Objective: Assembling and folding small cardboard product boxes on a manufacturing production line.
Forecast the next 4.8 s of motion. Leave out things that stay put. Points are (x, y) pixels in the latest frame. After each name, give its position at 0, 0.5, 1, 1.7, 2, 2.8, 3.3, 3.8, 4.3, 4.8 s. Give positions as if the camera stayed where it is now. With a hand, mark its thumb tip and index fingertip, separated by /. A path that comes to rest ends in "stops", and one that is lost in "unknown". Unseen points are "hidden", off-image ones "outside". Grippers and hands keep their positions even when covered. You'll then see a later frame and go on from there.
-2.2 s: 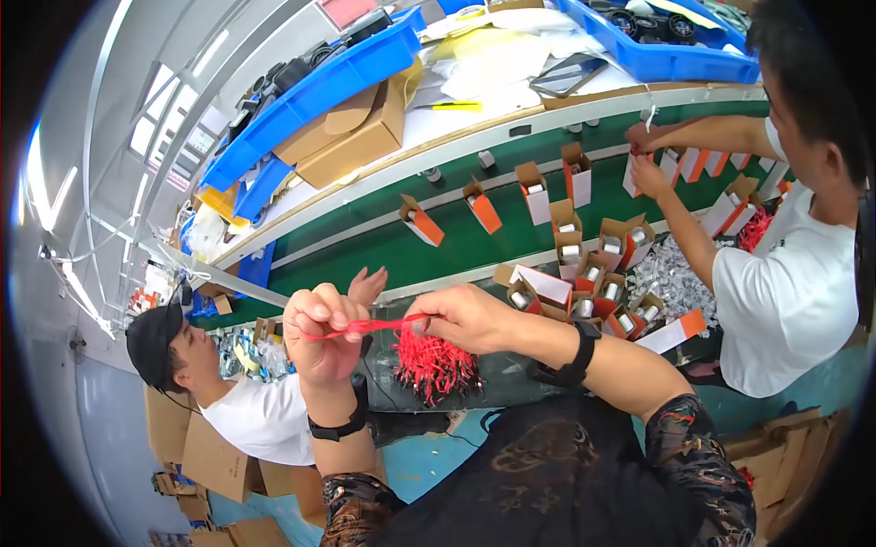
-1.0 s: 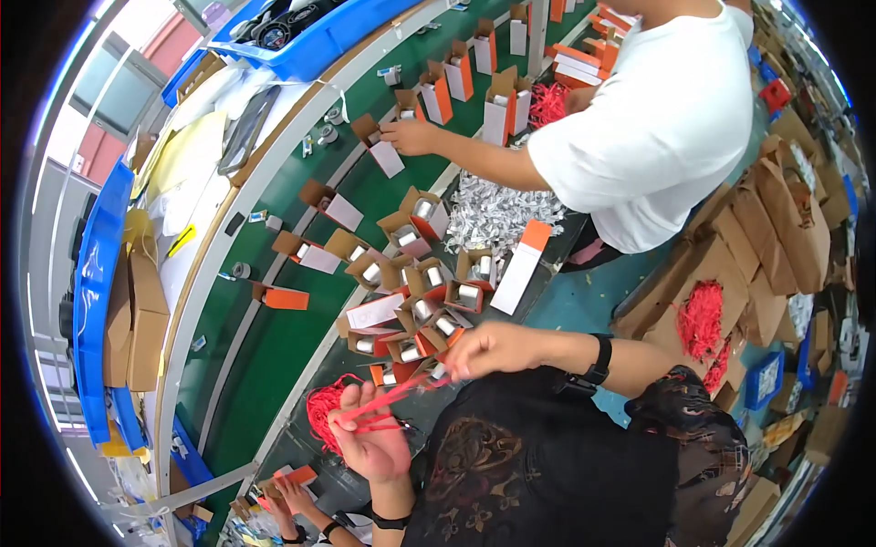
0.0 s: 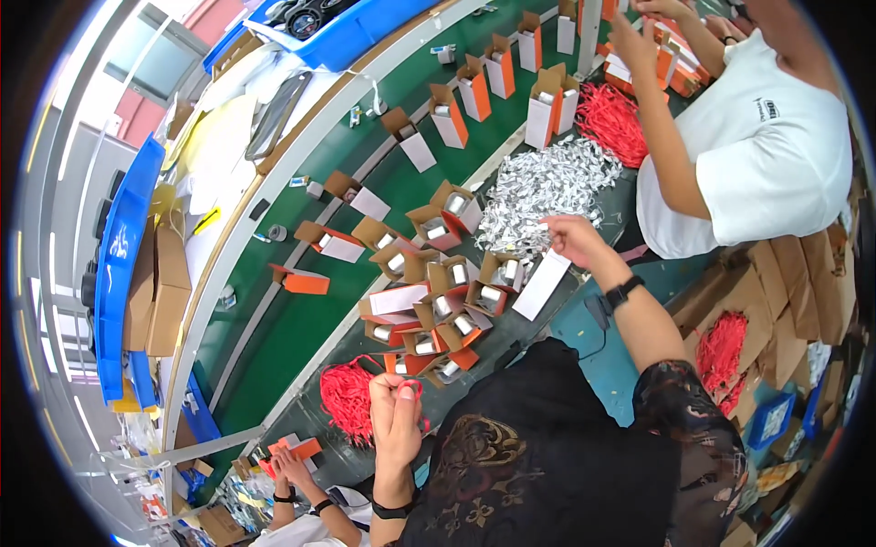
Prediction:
red lanyard: (415, 399) (407, 362) (413, 351) (434, 420) (408, 369) (431, 371) (391, 340) (368, 359) hidden hidden
small coiled white cable: (552, 232) (405, 341) (399, 344) (449, 436) (391, 356) (435, 369) (383, 344) (356, 360) hidden hidden
orange and white product box: (389, 332) (389, 332) (389, 332) (389, 332) (389, 332) (389, 332) (389, 332) (350, 330) (330, 394) (378, 438)
left hand: (403, 386)/(405, 382) (385, 349)/(382, 338) (406, 362)/(392, 339) (425, 391)/(427, 388) (402, 374)/(409, 369) (438, 384)/(421, 371) (381, 343)/(363, 319) (367, 343)/(343, 322) (360, 389)/(321, 380) (376, 437)/(323, 401)
right hand: (549, 228)/(542, 224) (425, 341)/(410, 327) (417, 340)/(412, 335) (449, 409)/(446, 406) (414, 362)/(416, 357) (432, 378)/(418, 357) (404, 341)/(391, 334) (383, 360)/(363, 353) (350, 402)/(326, 387) (384, 442)/(342, 404)

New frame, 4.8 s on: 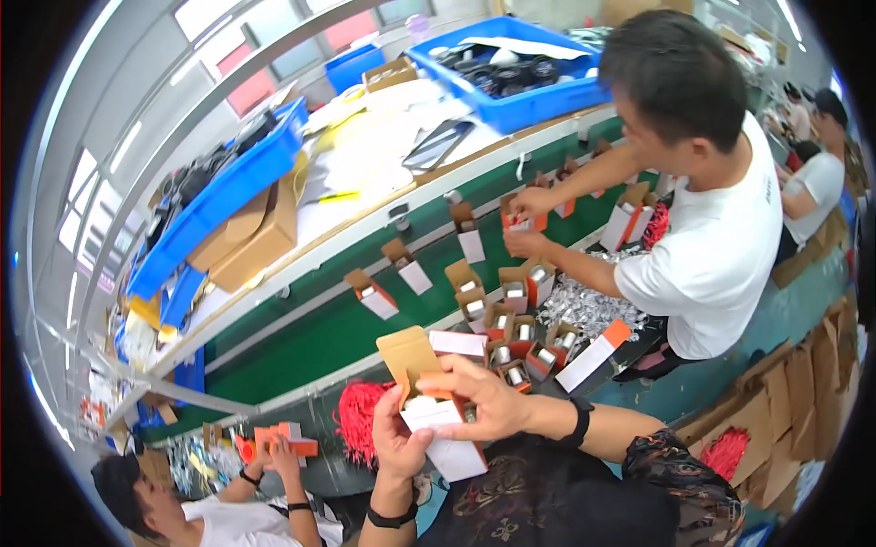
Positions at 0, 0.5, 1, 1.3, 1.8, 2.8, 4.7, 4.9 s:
orange and white product box: (441, 427) (452, 444) (450, 444) (445, 435) (419, 441) (365, 452) (327, 456) (326, 464)
left hand: (432, 430)/(391, 386) (437, 423)/(421, 387) (455, 424)/(446, 385) (461, 429)/(454, 395) (457, 430)/(451, 402) (440, 435)/(427, 400) (403, 452)/(404, 445) (386, 472)/(386, 463)
right hand: (441, 434)/(422, 386) (447, 408)/(441, 387) (460, 400)/(452, 390) (472, 409)/(464, 395) (472, 426)/(460, 406) (453, 418)/(442, 404) (435, 466)/(416, 444) (434, 481)/(404, 452)

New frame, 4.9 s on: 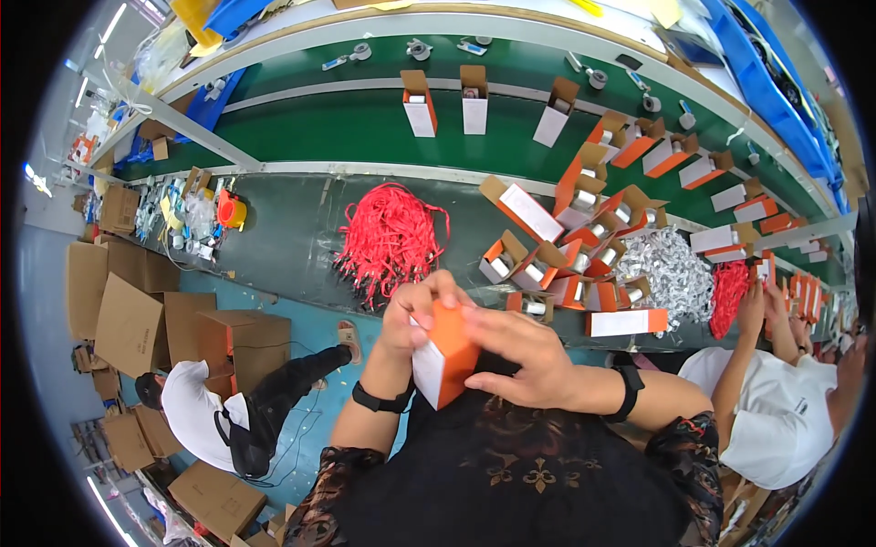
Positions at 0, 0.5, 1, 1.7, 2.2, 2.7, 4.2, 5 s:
orange and white product box: (445, 356) (392, 307) (314, 287) (308, 194) (324, 176) (324, 176) hidden hidden
red lanyard: hidden hidden hidden hidden hidden (369, 202) (618, 349) (547, 289)
left hand: (426, 336)/(429, 321) (399, 314)/(408, 287) (389, 320)/(419, 271) (334, 213)/(323, 196) (380, 205)/(377, 205) (366, 198)/(367, 202) (584, 353)/(598, 271) (539, 286)/(536, 306)
right hand: (476, 373)/(472, 326) (460, 344)/(447, 283) (481, 286)/(472, 251) (588, 352)/(596, 340) (593, 373)/(599, 361) (597, 376)/(603, 366) (613, 364)/(620, 357) (629, 252)/(633, 254)

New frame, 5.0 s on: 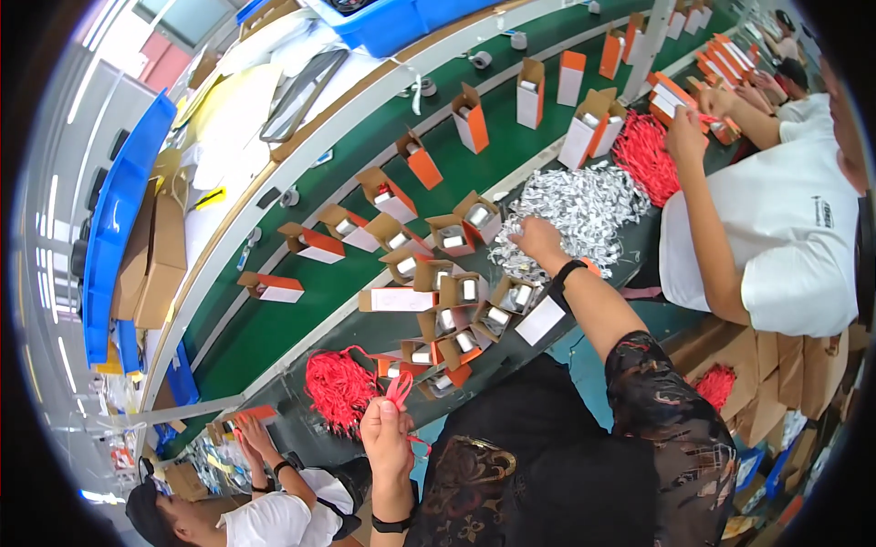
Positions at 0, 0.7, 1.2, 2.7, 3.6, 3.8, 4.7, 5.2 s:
red lanyard: (398, 394) (413, 368) (410, 375) (376, 401) (399, 374) (390, 374) hidden hidden
small coiled white cable: hidden (541, 256) (408, 371) (368, 401) (402, 368) (393, 372) hidden hidden
orange and white product box: (393, 366) (393, 366) (393, 366) (393, 366) (393, 366) (407, 352) (343, 395) (358, 416)
left hand: (385, 401)/(401, 411) (396, 377)/(412, 386) (401, 383)/(413, 383) (387, 420)/(390, 420) (400, 391)/(368, 381) (429, 361)/(394, 341) (366, 386)/(329, 387) (397, 409)/(332, 395)
right hand: (515, 237)/(523, 233) (533, 259)/(536, 246) (414, 385)/(407, 373) (374, 396)/(367, 385) (404, 371)/(397, 364) (398, 369)/(389, 362) (369, 400)/(348, 391) (372, 419)/(350, 402)

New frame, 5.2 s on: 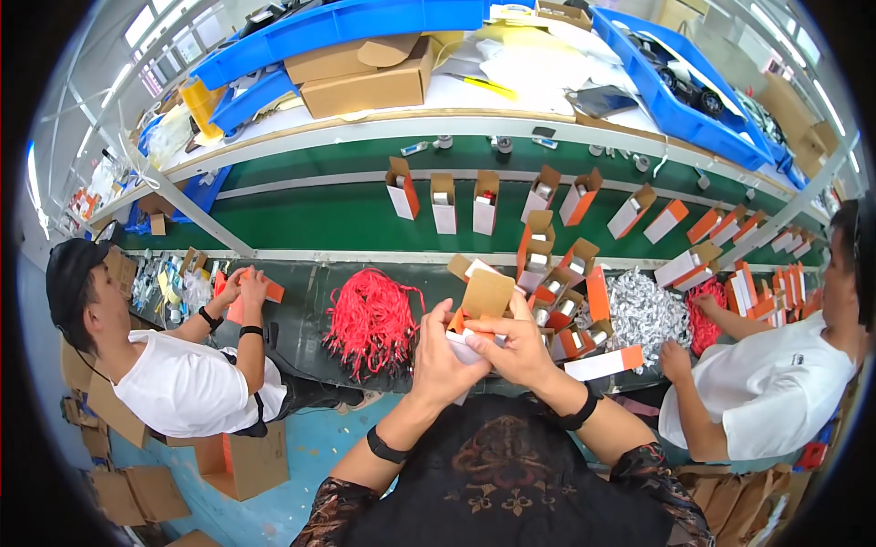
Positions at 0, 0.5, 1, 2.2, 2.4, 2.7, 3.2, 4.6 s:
orange and white product box: (469, 334) (473, 344) (466, 343) (395, 339) (341, 312) (310, 317) (296, 308) (296, 308)
left hand: (491, 352)/(443, 303) (490, 358)/(460, 318) (492, 359)/(462, 309) (433, 375)/(411, 333) (359, 333)/(340, 313) (314, 327)/(303, 316) (356, 320)/(357, 311) (447, 287)/(458, 277)
right hand: (471, 346)/(470, 316) (476, 349)/(478, 327) (483, 342)/(477, 323) (430, 326)/(418, 306) (466, 325)/(464, 304) (533, 366)/(536, 358) (557, 392)/(560, 383) (544, 354)/(545, 357)

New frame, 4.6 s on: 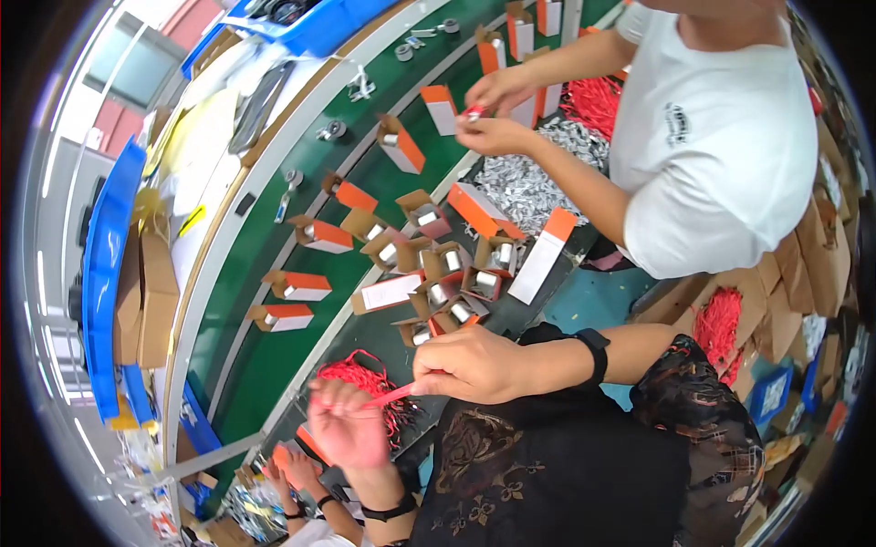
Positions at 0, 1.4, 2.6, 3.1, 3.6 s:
red lanyard: (387, 398) (420, 393) (411, 374) (434, 401) (438, 410)
small coiled white cable: hidden hidden (404, 358) (455, 415) (463, 430)
left hand: (319, 398)/(315, 388) (403, 397)/(421, 405) (403, 384)/(414, 373) (420, 388)/(424, 389) (433, 402)/(435, 398)
right hand: (416, 396)/(430, 384) (530, 225)/(527, 210) (413, 361)/(407, 360) (454, 397)/(446, 397) (467, 414)/(461, 414)

